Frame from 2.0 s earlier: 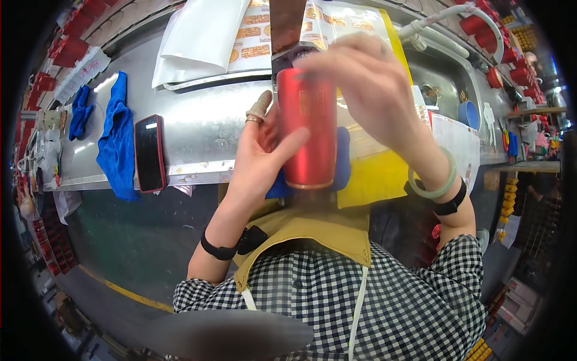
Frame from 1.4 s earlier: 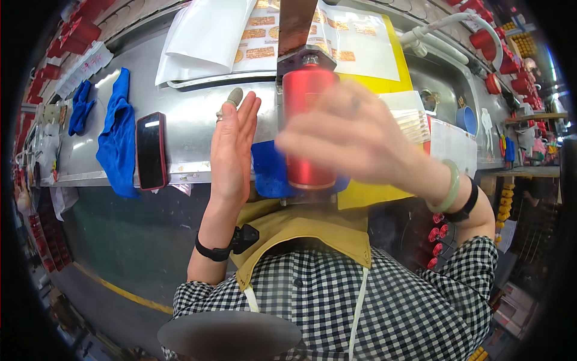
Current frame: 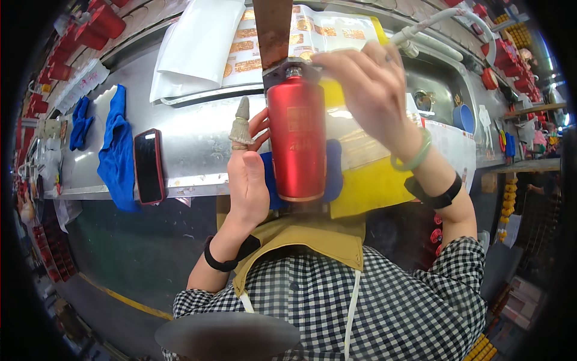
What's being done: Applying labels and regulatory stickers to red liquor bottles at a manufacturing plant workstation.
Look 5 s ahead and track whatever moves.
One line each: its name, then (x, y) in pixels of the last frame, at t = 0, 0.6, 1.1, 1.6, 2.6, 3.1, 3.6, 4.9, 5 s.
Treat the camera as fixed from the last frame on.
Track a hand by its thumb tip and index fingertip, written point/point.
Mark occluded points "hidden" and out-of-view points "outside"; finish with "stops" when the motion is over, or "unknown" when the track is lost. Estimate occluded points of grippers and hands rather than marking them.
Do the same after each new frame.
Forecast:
red liquor bottle: (298, 137) (298, 134) (302, 138) (300, 140) (298, 134) (300, 131) (298, 137) (303, 147) (304, 147)
black squeegee: (311, 62) (341, 65) (368, 70) (305, 207) (391, 122) (281, 189) (312, 105) hidden hidden
left hand: (242, 149)/(250, 102) (205, 144)/(245, 108) (223, 115)/(271, 109) (231, 119)/(270, 108) (302, 187)/(310, 167) (300, 186)/(268, 145) (297, 193)/(262, 143) (194, 174)/(260, 113) (193, 174)/(260, 113)
right hand: (326, 89)/(317, 75) (304, 189)/(297, 186) (366, 79)/(369, 64) (332, 203)/(319, 195) (384, 124)/(396, 112) (306, 170)/(294, 167) (329, 113)/(320, 105) (313, 229)/(303, 220) (312, 226)/(303, 216)

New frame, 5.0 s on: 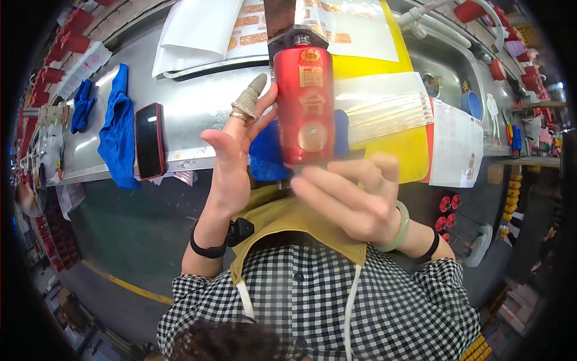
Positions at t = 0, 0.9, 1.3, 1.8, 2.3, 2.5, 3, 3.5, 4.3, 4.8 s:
red liquor bottle: (306, 106) (366, 166) (474, 229) (421, 247) (426, 242) (429, 238) hidden hidden hidden hidden
red liquor bottle: hidden hidden hidden hidden hidden hidden outside outside outside (219, 119)
black squeegee: hidden (436, 128) (480, 250) hidden hidden hidden hidden (443, 178) (422, 150) hidden
left hand: (188, 134)/(262, 81) (344, 201)/(325, 107) (418, 234)/(480, 141) (355, 96)/(372, 59) (371, 107)/(387, 79) (355, 119)/(375, 88) (245, 64)/(241, 36) outside unknown
right hand: (314, 199)/(305, 187) (420, 118)/(437, 93) (481, 233)/(480, 231) (422, 250)/(420, 250) (428, 242)/(425, 245) (434, 238)/(433, 239) (448, 189)/(449, 187) (442, 166)/(443, 162) (412, 132)/(413, 126) (270, 190)/(302, 75)

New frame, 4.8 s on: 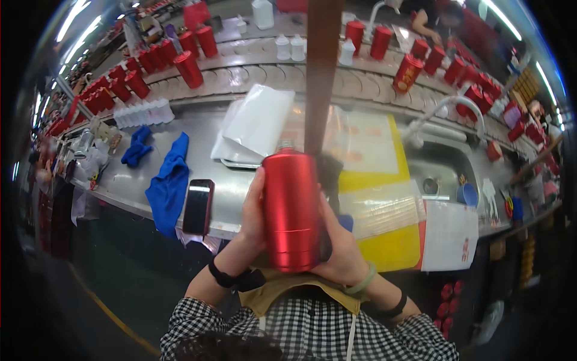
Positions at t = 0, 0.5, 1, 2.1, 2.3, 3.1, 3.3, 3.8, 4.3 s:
red liquor bottle: (291, 208) (330, 212) (326, 205) (321, 209) (320, 209) (314, 209) (313, 209) (313, 210) (304, 215)
left hand: (257, 166)/(300, 167) (312, 194)/(314, 182) (325, 205)/(312, 179) (301, 201)/(292, 183) unknown
right hand: (294, 260)/(324, 189) (315, 256)/(350, 199) (323, 252)/(333, 206) (470, 184)/(468, 183) (466, 202)/(467, 201) (461, 247)/(470, 254) (463, 250)/(471, 251) (449, 173)/(449, 170) (444, 195)/(445, 193)

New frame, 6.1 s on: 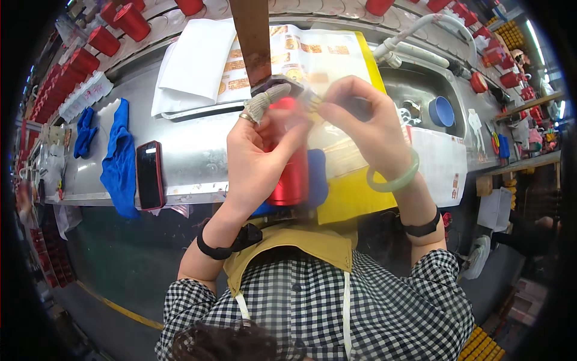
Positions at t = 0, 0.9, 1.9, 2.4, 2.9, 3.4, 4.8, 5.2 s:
red liquor bottle: (287, 155) (280, 144) (273, 146) (287, 148) stops
black squeegee: (359, 107) hidden (372, 85) (376, 106) (346, 101) (321, 98) (330, 134) (328, 123)
gold character decal: (311, 102) hidden (316, 90) (309, 77) (294, 129) (293, 132) (287, 138) (291, 144)
left hand: (304, 130)/(290, 93) (270, 132)/(249, 101) (266, 136)/(250, 105) (259, 122)/(266, 107) (283, 126)/(266, 102) (299, 141)/(267, 108) (294, 143)/(262, 105) (281, 122)/(262, 99)
right hand: (322, 110)/(320, 99) (410, 81)/(411, 81) (353, 88)/(356, 83) (338, 94)/(332, 84) (308, 156)/(302, 146) (288, 101)/(300, 96) (300, 139)/(309, 104) (292, 124)/(305, 100)

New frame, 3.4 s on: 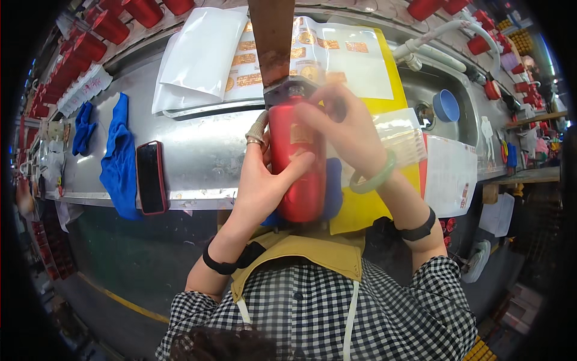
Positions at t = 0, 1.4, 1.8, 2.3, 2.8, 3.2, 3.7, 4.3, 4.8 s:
black squeegee: (335, 109) (343, 147) (341, 135) (344, 136) (343, 135) (342, 138) (343, 136) (343, 134) (344, 153)
left hand: (309, 156)/(275, 113) (305, 158)/(270, 111) (291, 134)/(271, 103) (286, 135)/(267, 105) (289, 137)/(269, 105) (288, 133)/(269, 105) (289, 136)/(269, 107) (305, 167)/(274, 118) (283, 152)/(272, 120)
right hand: (299, 111)/(313, 103) (311, 152)/(321, 111) (303, 136)/(317, 107) (305, 135)/(317, 106) (302, 137)/(317, 108) (301, 141)/(317, 109) (302, 137)/(317, 109) (301, 136)/(317, 108) (309, 155)/(322, 117)

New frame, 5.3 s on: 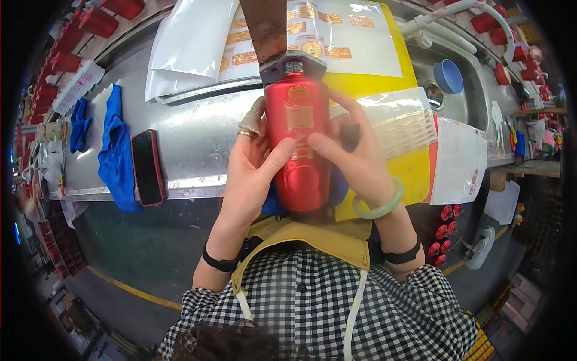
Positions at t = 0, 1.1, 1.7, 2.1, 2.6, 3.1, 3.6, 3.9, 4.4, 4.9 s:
black squeegee: (349, 136) (347, 136) (351, 136) (350, 126) (351, 135) (351, 130) (345, 117) (346, 106) (345, 100) (356, 103)
left hand: (291, 138)/(273, 99) (292, 138)/(268, 99) (285, 134)/(268, 98) (283, 134)/(266, 98) (283, 133)/(267, 99) (282, 133)/(267, 99) (282, 106)/(269, 79) (287, 98)/(276, 78) (283, 86)/(276, 72) (235, 93)/(255, 83)
right hand: (309, 140)/(326, 95) (306, 140)/(326, 95) (316, 135)/(324, 98) (319, 120)/(323, 98) (317, 141)/(323, 100) (316, 134)/(321, 99) (305, 115)/(322, 85) (307, 102)/(317, 82) (307, 95)/(315, 80) (319, 97)/(296, 81)

